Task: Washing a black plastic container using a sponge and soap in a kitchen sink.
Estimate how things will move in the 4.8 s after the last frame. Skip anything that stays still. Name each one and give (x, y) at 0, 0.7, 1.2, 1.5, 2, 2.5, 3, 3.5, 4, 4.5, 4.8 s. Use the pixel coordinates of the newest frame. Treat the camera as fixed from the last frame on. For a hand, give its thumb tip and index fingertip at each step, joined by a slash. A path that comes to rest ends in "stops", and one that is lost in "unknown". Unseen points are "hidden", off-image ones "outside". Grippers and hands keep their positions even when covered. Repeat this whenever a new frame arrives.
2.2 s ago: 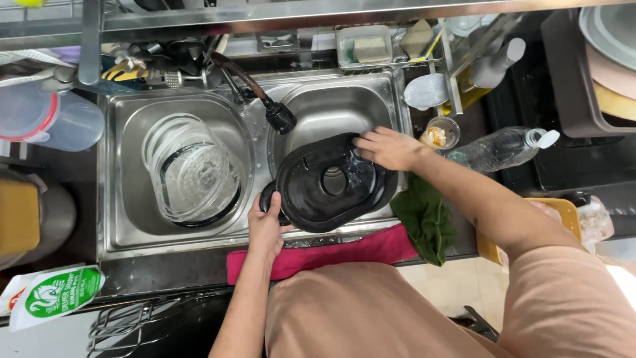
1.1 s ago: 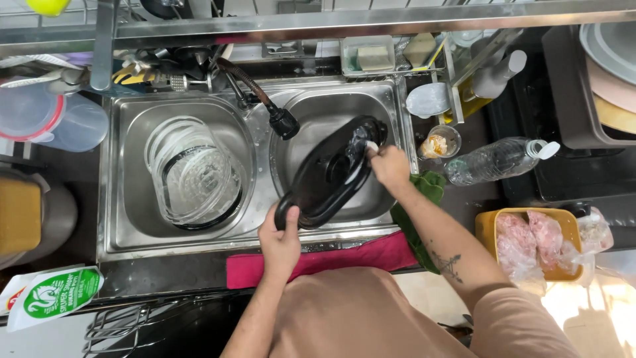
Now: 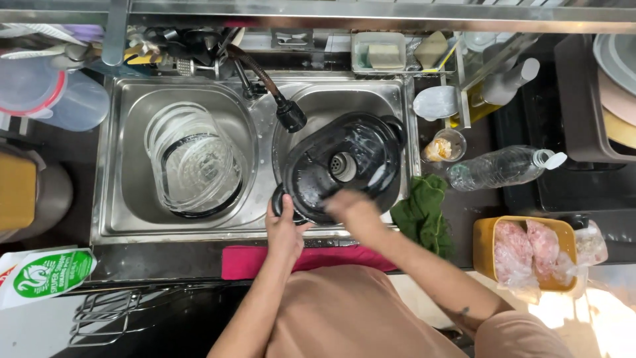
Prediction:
black oval plastic container lid: (340, 167) (342, 183) (339, 166) (347, 179) (349, 181) (345, 184) (359, 181) (352, 179) (344, 182) (346, 176) (343, 175)
small white wad of tissue: (327, 192) (306, 192) (333, 196) (323, 178) (327, 180) (327, 169) (326, 160) (331, 158) (361, 148) (305, 176) (308, 204)
left hand: (285, 195)/(286, 194) (288, 193)/(287, 192) (286, 190)/(287, 190) (295, 197)/(298, 200) (295, 195)/(295, 196) (290, 196)/(292, 196) (300, 194)/(302, 194) (300, 192)/(302, 194) (291, 198)/(291, 197) (291, 190)/(294, 192) (290, 188)/(292, 189)
right hand: (327, 211)/(328, 211) (316, 218)/(299, 199) (324, 203)/(333, 193) (320, 183)/(325, 180) (326, 185)/(324, 178) (357, 166)/(352, 166) (326, 173)/(319, 173) (337, 177)/(329, 160) (358, 149)/(363, 141) (305, 190)/(297, 186) (308, 216)/(306, 210)

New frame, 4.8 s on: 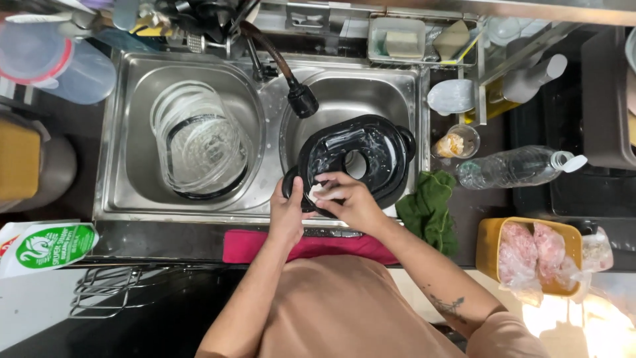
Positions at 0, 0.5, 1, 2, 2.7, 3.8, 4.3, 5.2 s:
black oval plastic container lid: (353, 165) (360, 174) (349, 165) (357, 191) (331, 164) (331, 168) (341, 155) (341, 153)
small white wad of tissue: (316, 192) (343, 151) (348, 201) (323, 163) (374, 177) (370, 146) (397, 126) (438, 96)
left hand: (298, 175)/(299, 176) (314, 184)/(313, 182) (289, 177)/(292, 176) (298, 186)/(299, 184) (283, 182)/(284, 183) (284, 175)/(285, 176) (299, 163)/(311, 168) (306, 180)/(299, 171)
right hand: (315, 204)/(314, 198) (341, 148)/(343, 143) (344, 209)/(346, 207) (328, 166)/(324, 165) (365, 179)/(367, 189) (368, 150)/(364, 149) (312, 192)/(315, 191) (384, 119)/(385, 113)

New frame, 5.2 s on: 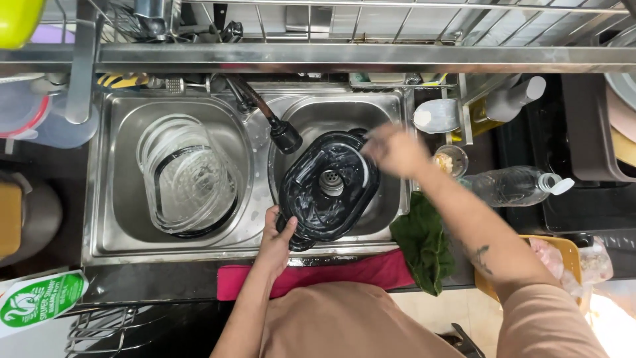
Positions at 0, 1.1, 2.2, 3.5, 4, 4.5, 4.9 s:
black oval plastic container lid: (329, 186) (317, 189) (334, 205) (323, 194) (334, 192) (329, 196) (332, 215)
pale yellow-green sponge: (386, 78) hidden (310, 193) (333, 221) (308, 220) (310, 229) (345, 181)
left hand: (295, 217)/(288, 208) (282, 226)/(275, 215) (298, 231)/(288, 212) (288, 224)/(281, 211) (295, 227)/(288, 213) (286, 230)/(280, 217) (288, 237)/(280, 224)
right hand: (369, 150)/(370, 143) (372, 99)/(379, 88) (310, 191)/(304, 194) (332, 226)/(330, 225) (294, 226)/(298, 227) (307, 238)/(293, 233) (347, 197)/(340, 192)

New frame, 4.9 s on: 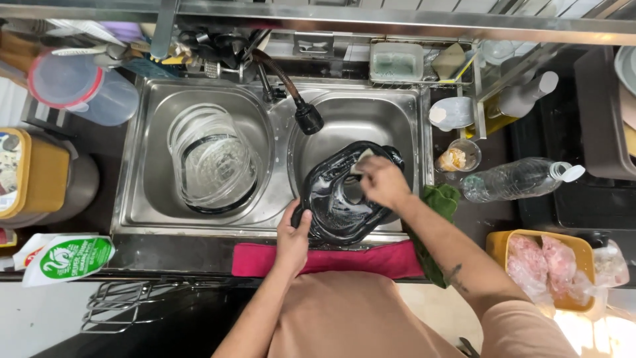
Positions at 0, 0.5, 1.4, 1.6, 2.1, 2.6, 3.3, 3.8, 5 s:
black oval plastic container lid: (348, 192) (334, 180) (335, 178) (337, 180) (336, 185) (364, 156) (342, 180) (348, 179) (345, 175)
pale yellow-green sponge: (363, 161) (356, 180) (341, 188) (338, 186) (339, 194) (351, 182) (372, 162) (321, 184) (345, 197)
left hand: (306, 209)/(299, 198) (294, 200)/(287, 190) (299, 195)/(292, 183) (310, 200)/(301, 187) (319, 187)/(314, 175) (350, 198)/(334, 168) (305, 185)/(301, 180) (304, 183)/(303, 176) (316, 182)/(316, 173)
right hand: (363, 177)/(357, 173) (354, 196)/(355, 169) (341, 195)/(347, 192) (336, 190)/(342, 195) (335, 199)/(336, 200) (365, 169)/(355, 167) (382, 169)/(374, 160) (320, 204)/(314, 206) (353, 204)/(343, 203)

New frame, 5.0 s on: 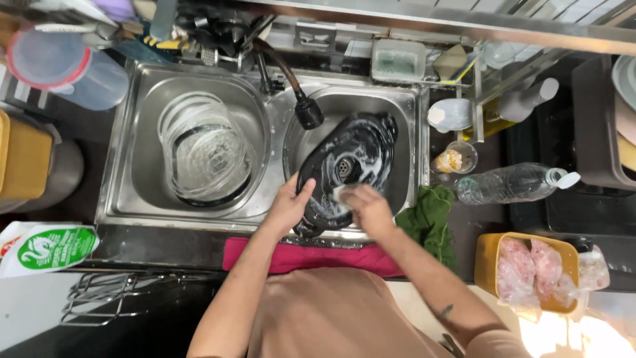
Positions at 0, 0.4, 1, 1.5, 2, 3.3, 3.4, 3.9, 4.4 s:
black oval plastic container lid: (345, 172) (341, 175) (344, 173) (344, 167) (341, 165) (339, 189) (337, 182) (353, 188) (342, 184)
pale yellow-green sponge: (343, 195) (346, 203) (345, 201) (372, 181) (351, 207) (338, 156) (360, 146) (354, 148) (338, 214)
left hand: (316, 178)/(315, 169) (314, 178)/(312, 169) (315, 176)/(315, 168) (310, 172)/(308, 162) (308, 171)/(307, 162) (310, 184)/(312, 180) (306, 185)/(309, 179) (319, 191)/(323, 184) (306, 178)/(310, 175)
right hand: (351, 202)/(341, 200) (359, 215)/(343, 210) (348, 212)/(340, 205) (369, 183)/(371, 182) (346, 208)/(338, 203) (346, 171)/(340, 163) (363, 166)/(359, 155) (354, 160)/(347, 152) (348, 229)/(344, 231)

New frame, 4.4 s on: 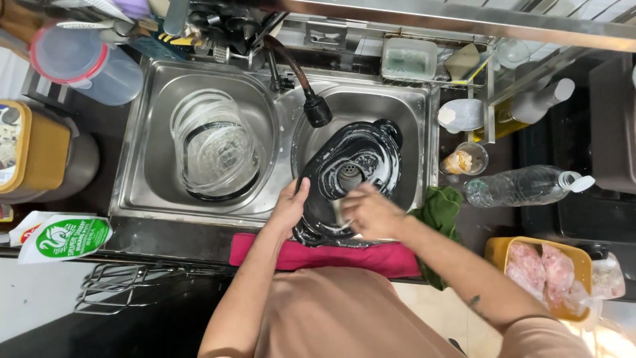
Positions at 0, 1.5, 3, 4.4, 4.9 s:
black oval plastic container lid: (348, 181) (338, 180) (310, 202) (321, 191) (341, 172)
pale yellow-green sponge: (343, 211) (379, 178) (370, 155) (376, 144) (381, 162)
left hand: (312, 174)/(316, 171) (298, 175)/(301, 172) (253, 183)/(260, 181) (285, 176)/(290, 180) (306, 165)/(306, 169)
right hand: (353, 226)/(349, 228) (383, 195)/(383, 192) (368, 157)/(360, 153) (376, 144)/(378, 137) (385, 161)/(387, 153)

